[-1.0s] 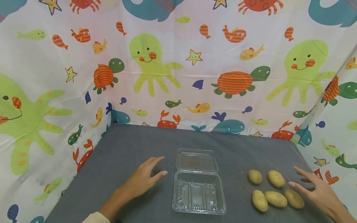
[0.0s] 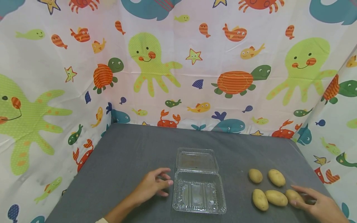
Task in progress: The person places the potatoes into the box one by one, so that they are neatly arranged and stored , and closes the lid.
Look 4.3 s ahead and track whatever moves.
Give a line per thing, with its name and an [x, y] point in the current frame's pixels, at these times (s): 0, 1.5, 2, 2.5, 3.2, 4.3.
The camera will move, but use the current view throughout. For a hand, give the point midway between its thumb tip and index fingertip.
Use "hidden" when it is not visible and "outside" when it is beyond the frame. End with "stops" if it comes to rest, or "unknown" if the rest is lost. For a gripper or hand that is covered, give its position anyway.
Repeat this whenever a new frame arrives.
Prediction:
left hand: [174, 174] [178, 181] stops
right hand: [290, 193] [292, 200] unknown

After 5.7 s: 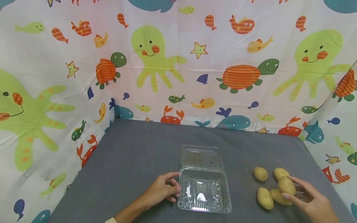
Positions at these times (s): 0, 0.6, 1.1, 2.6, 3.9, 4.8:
small oval potato: [287, 186] [278, 186] [271, 186] [251, 185] [239, 184] [228, 183]
right hand: [285, 182] [277, 182] [268, 183] [249, 182] [236, 181] [227, 181]

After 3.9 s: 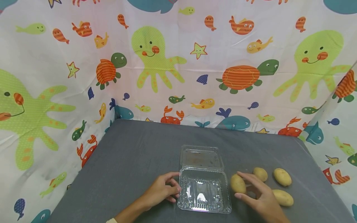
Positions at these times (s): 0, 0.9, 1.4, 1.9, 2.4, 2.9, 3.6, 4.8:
small oval potato: [238, 185] [228, 183] [220, 184] [214, 185] [210, 184] [206, 183] [200, 182] [191, 183]
right hand: [235, 181] [226, 181] [219, 182] [212, 182] [208, 182] [203, 181] [197, 180] [189, 182]

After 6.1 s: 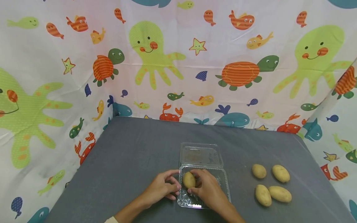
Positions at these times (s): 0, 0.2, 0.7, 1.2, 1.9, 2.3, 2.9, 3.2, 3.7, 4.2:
right hand: [190, 181] [191, 182] [193, 182] [195, 181] [210, 178] [219, 178] [235, 178] [245, 178] [263, 181] [273, 183]

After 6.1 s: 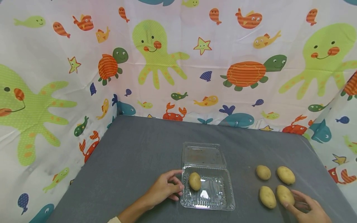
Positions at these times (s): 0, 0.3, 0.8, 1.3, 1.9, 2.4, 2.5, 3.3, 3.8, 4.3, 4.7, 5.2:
long pale potato: hidden hidden [285, 195] [285, 196] [285, 196] [285, 196] [285, 197] [288, 195] [288, 192] [283, 188] [274, 184] [264, 180]

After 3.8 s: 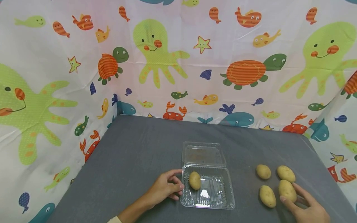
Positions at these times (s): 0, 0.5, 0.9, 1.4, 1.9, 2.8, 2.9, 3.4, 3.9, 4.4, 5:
long pale potato: [287, 191] [283, 187] [274, 183] [264, 179] [254, 176] [234, 175] [232, 175] [222, 176] [216, 178] [210, 179] [207, 179]
right hand: [287, 190] [283, 183] [274, 179] [264, 177] [253, 175] [234, 174] [232, 174] [222, 176] [215, 178] [209, 178] [205, 179]

